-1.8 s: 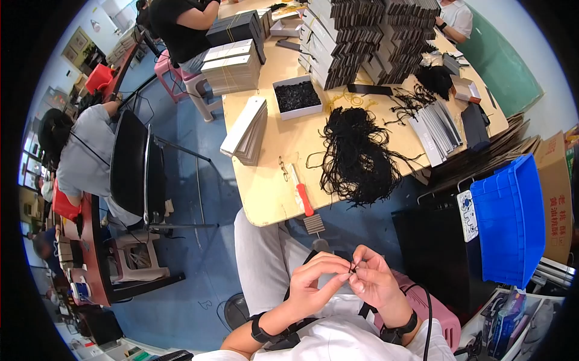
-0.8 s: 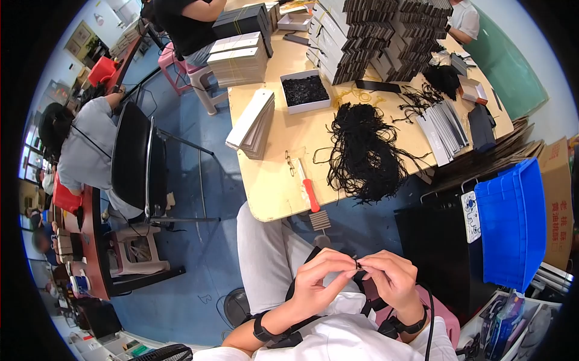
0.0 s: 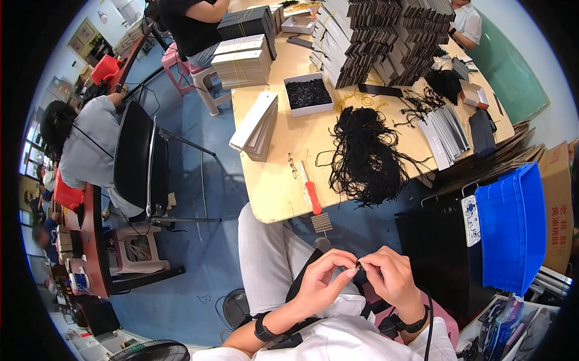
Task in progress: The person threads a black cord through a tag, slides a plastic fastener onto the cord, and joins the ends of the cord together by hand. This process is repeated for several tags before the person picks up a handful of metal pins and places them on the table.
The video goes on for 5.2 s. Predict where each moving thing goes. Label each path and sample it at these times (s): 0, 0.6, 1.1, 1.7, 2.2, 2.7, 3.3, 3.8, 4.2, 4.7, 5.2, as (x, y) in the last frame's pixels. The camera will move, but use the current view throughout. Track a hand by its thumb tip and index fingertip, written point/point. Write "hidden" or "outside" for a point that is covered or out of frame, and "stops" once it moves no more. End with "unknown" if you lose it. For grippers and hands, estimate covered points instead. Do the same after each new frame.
grey paper tag: hidden hidden (351, 249) (361, 273) (352, 268) (344, 264) (429, 131) (434, 141) (434, 147) stops
black cord with fastener: (358, 265) (361, 267) (357, 264) (360, 260) (364, 271) (309, 235) (412, 100) (413, 115) stops
black cord with fastener: hidden hidden hidden hidden hidden hidden hidden hidden hidden (313, 214) (325, 215)
left hand: (353, 273)/(355, 267) (353, 273)/(354, 269) (352, 274)/(354, 267) (349, 267)/(350, 257) (357, 275)/(353, 267) (281, 204)/(274, 207) (285, 188)/(282, 180) (285, 193)/(285, 186) (287, 194)/(289, 188) (292, 178)/(285, 174) (285, 179)/(280, 179)
right hand: (365, 261)/(366, 259) (363, 263)/(369, 258) (358, 263)/(361, 259) (356, 263)/(360, 254) (335, 274)/(337, 249) (342, 277)/(345, 255) (436, 146)/(443, 142) (441, 154)/(448, 147) (384, 180)/(384, 175) (336, 235)/(329, 232) (337, 228)/(333, 222)

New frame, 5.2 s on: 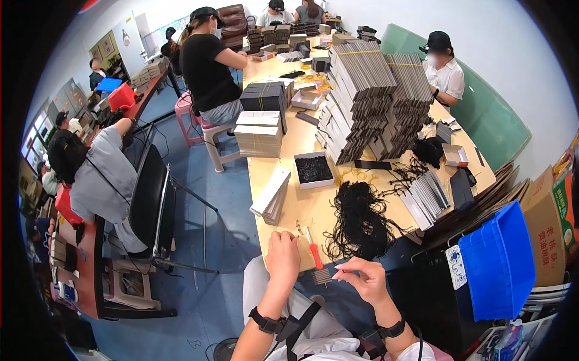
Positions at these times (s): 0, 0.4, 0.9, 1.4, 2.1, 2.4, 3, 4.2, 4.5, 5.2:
black cord with fastener: (327, 268) (324, 265) (325, 265) (327, 267) (331, 273) (329, 276) (326, 278) (332, 268) (330, 287) (339, 303)
left hand: (294, 240)/(290, 240) (305, 257)/(305, 258) (319, 271)/(315, 263) (322, 276)/(317, 265) (324, 278)/(325, 272) (324, 278)/(324, 277) (319, 278)/(318, 276) (320, 292)/(321, 290) (327, 291)/(331, 290) (337, 309)/(337, 306)
right hand: (338, 276)/(335, 272) (340, 267)/(338, 260) (330, 268)/(331, 259) unknown

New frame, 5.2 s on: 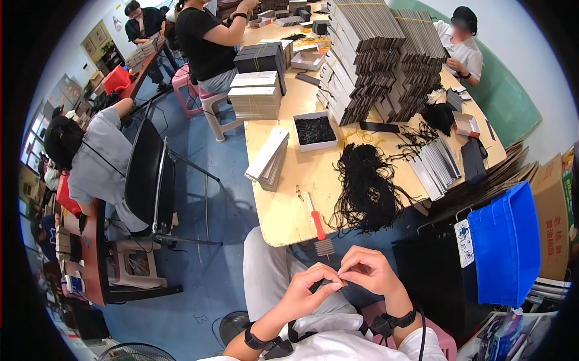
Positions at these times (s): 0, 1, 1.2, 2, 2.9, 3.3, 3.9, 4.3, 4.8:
black cord with fastener: (342, 280) (343, 287) (344, 289) (345, 292) (345, 272) (331, 268) (334, 280) (336, 279) (332, 273)
left hand: (339, 286)/(340, 283) (344, 285)/(342, 284) (344, 286)/(343, 285) (343, 287)/(343, 288) (340, 271)/(337, 267) (328, 270)/(335, 273) (339, 284)/(338, 281) (337, 282)/(338, 281) (332, 277)/(333, 274)
right hand: (343, 278)/(340, 269) (340, 292)/(345, 282) (344, 291)/(347, 284) (344, 289)/(348, 284) (351, 275)/(353, 273) (339, 273)/(342, 272) stops

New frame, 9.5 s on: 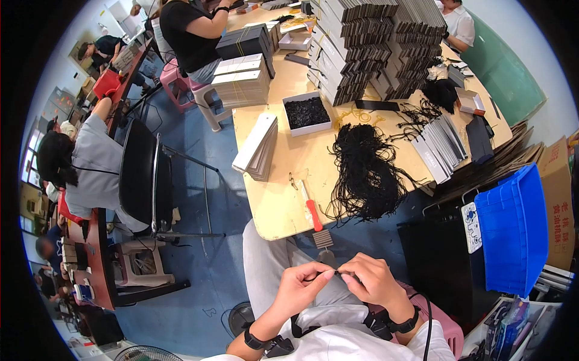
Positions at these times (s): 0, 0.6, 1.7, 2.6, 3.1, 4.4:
black cord with fastener: (335, 272) (333, 270) (339, 267) (332, 269) (341, 262) (338, 256)
left hand: (330, 273)/(333, 271) (335, 273)/(337, 274) (314, 270)/(314, 261) (295, 263)/(294, 244) (310, 258)/(306, 246) (321, 256)/(323, 254)
right hand: (345, 274)/(344, 271) (337, 277)/(339, 268) (363, 268)/(361, 265) (362, 272)/(362, 272) (374, 254)/(373, 256) (351, 258)/(349, 260)

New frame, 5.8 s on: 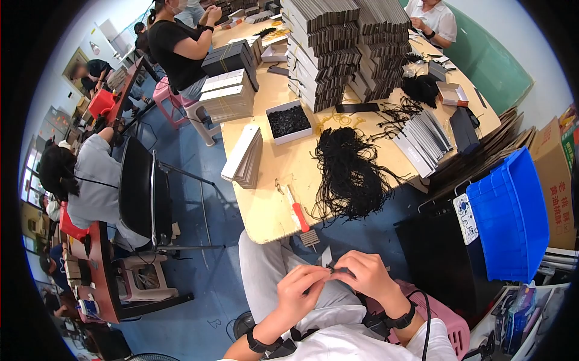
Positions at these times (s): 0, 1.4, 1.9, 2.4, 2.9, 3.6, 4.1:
black cord with fastener: (331, 270) (324, 222) (386, 126) hidden hidden hidden hidden
grey paper tag: (327, 258) (364, 237) (406, 146) (412, 161) stops
left hand: (323, 277)/(326, 273) (281, 223)/(284, 221) (293, 226)/(297, 219) (286, 225)/(291, 214) (274, 204)/(269, 188) (274, 204)/(276, 193) (272, 202)/(272, 184)
right hand: (334, 275)/(340, 268) (369, 247)/(370, 235) (414, 151)/(415, 144) (317, 206)/(320, 200) (319, 186)/(322, 185) (329, 193)/(331, 194) (328, 185)/(327, 183)

